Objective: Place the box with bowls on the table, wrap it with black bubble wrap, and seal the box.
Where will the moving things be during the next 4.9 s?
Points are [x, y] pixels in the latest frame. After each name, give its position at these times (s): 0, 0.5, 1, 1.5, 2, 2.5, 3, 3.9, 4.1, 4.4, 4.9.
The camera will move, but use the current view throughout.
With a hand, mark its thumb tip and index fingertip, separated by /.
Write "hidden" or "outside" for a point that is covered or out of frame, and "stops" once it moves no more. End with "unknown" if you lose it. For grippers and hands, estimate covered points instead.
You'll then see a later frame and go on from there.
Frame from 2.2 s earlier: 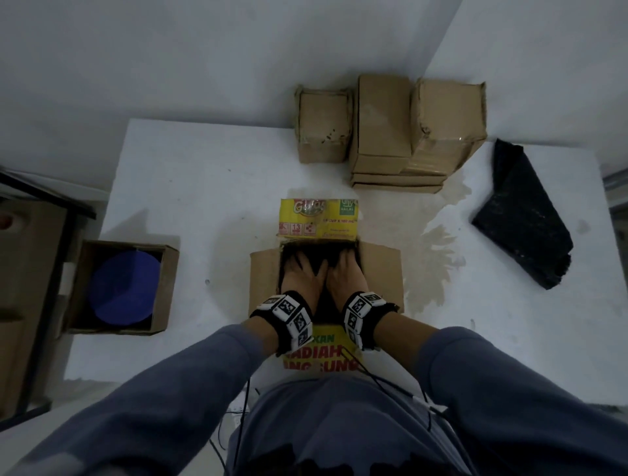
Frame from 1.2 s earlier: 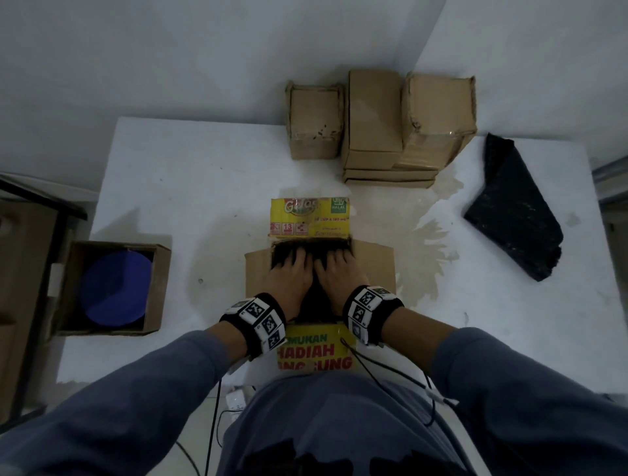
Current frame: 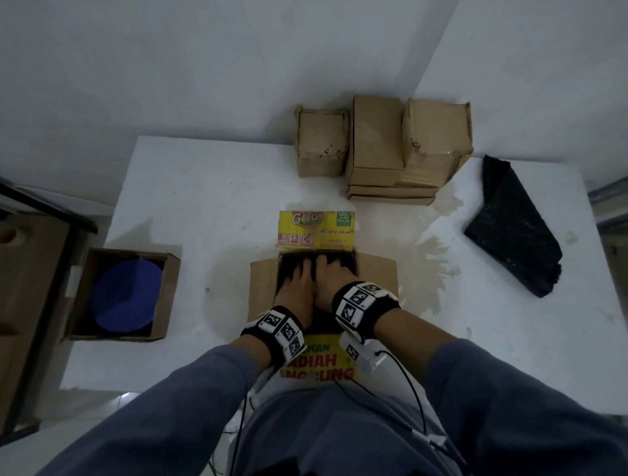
cardboard box with yellow printed flaps: [317, 292] [308, 287] stops
black bubble wrap sheet: [316, 285] [307, 288] [302, 277] [299, 269] [298, 269] [298, 271] [298, 269] [299, 272] [297, 270] [298, 272] [300, 276]
left hand: [312, 293]/[315, 256] [305, 280]/[319, 262] [299, 303]/[297, 260] [298, 308]/[297, 268] [295, 306]/[295, 264] [297, 305]/[291, 259] [297, 305]/[298, 260] [297, 308]/[295, 265] [299, 307]/[294, 261] [304, 303]/[294, 259] [302, 297]/[289, 257]
right hand: [316, 295]/[321, 268] [326, 282]/[330, 283] [316, 278]/[305, 253] [315, 268]/[305, 261] [313, 268]/[307, 261] [314, 268]/[302, 254] [312, 269]/[307, 253] [316, 272]/[306, 260] [315, 271]/[304, 258] [315, 270]/[300, 254] [315, 270]/[305, 245]

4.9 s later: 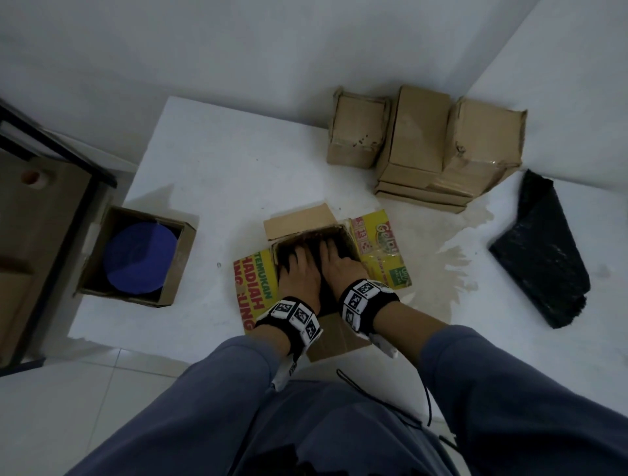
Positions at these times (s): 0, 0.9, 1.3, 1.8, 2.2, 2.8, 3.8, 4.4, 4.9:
cardboard box with yellow printed flaps: [319, 278] [320, 278] [320, 279] [320, 276] [323, 295] [338, 283] [344, 267] [344, 255] [345, 259]
black bubble wrap sheet: [319, 271] [318, 265] [320, 257] [320, 278] [329, 343] [377, 330] [377, 330] [377, 330] hidden
left hand: [313, 288]/[306, 246] [315, 274]/[308, 241] [317, 288]/[312, 241] [315, 284]/[313, 242] [280, 252]/[280, 248] [290, 286]/[270, 277] [303, 306]/[303, 297] [315, 263]/[301, 214] [321, 236]/[324, 228]
right hand: [330, 263]/[324, 236] [329, 264]/[324, 241] [333, 260]/[316, 236] [329, 263]/[318, 240] [318, 326]/[337, 314] [388, 290]/[408, 259] [366, 327]/[368, 303] [372, 285]/[387, 262] [371, 280]/[378, 271]

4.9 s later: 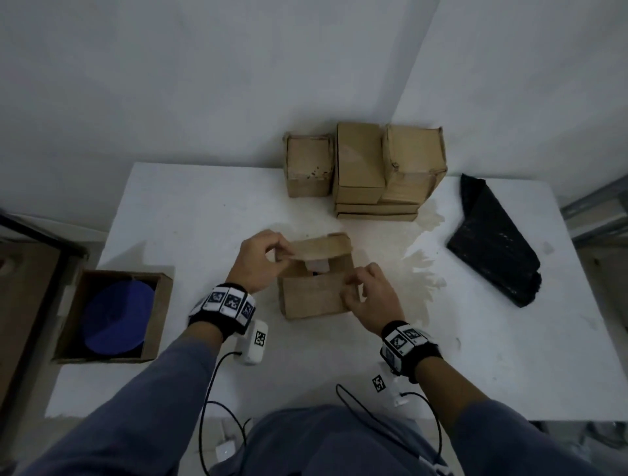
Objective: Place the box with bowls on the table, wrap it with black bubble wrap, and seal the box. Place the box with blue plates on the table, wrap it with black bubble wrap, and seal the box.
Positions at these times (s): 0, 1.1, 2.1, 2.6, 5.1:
cardboard box with yellow printed flaps: [316, 278] [315, 275] [306, 257] [286, 245] [298, 211]
left hand: [290, 260]/[291, 253] [313, 277]/[307, 249] [291, 297]/[299, 262] [289, 287]/[285, 258] unknown
right hand: [344, 293]/[349, 283] [333, 298]/[327, 289] [324, 291]/[328, 250] [327, 272]/[323, 258] unknown

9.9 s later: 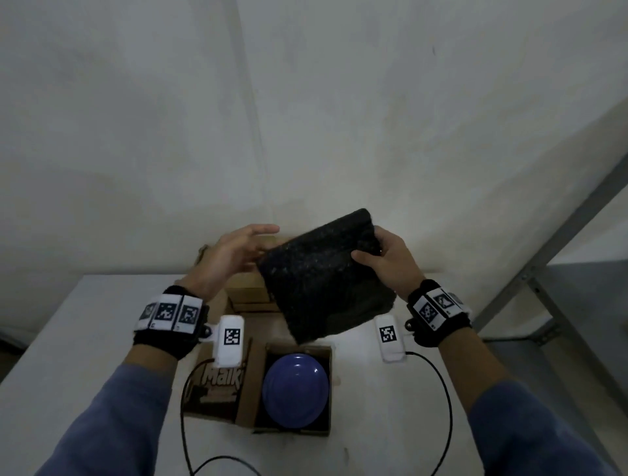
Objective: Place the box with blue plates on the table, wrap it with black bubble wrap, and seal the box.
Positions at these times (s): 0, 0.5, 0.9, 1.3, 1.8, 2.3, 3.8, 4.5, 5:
black bubble wrap sheet: [326, 277] [298, 335] [292, 378] [296, 387] [299, 382] [299, 387] [295, 389] [298, 387] [299, 386]
left hand: [265, 242]/[279, 230] [264, 321]/[270, 318] [243, 376]/[245, 343] [242, 387]/[248, 353] [266, 402]/[283, 358] [278, 403]/[296, 355] [276, 395]/[291, 358] [273, 408]/[290, 359] [286, 412]/[286, 374]
right hand: [354, 252]/[353, 237] [329, 321]/[332, 313] [306, 338]/[306, 320] [326, 359]/[331, 336] [314, 414]/[314, 367] [307, 408]/[306, 356] [310, 403]/[304, 361] [317, 413]/[315, 414] [317, 400]/[311, 399]

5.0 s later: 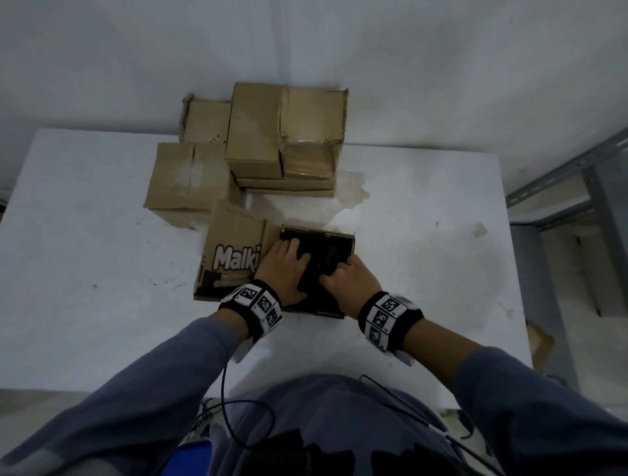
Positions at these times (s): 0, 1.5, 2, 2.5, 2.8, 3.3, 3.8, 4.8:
Malkist cardboard box with blue plates: [291, 269] [291, 269] [291, 269] [301, 260] [299, 263] [300, 261] [299, 256] [301, 263]
black bubble wrap sheet: [317, 270] [314, 272] [315, 271] [316, 271] [315, 270] [315, 271] [310, 272] [307, 283]
left hand: [305, 294]/[303, 259] [294, 284]/[302, 234] [300, 277]/[304, 236] [299, 300]/[315, 241] [309, 298]/[315, 240] [297, 296]/[313, 241] [295, 283]/[304, 264] [301, 311]/[295, 251]
right hand: [339, 288]/[331, 285] [334, 281]/[332, 236] [332, 280]/[330, 239] [336, 300]/[327, 239] [318, 301]/[327, 242] [325, 297]/[327, 242] [311, 305]/[329, 283] [340, 296]/[320, 247]

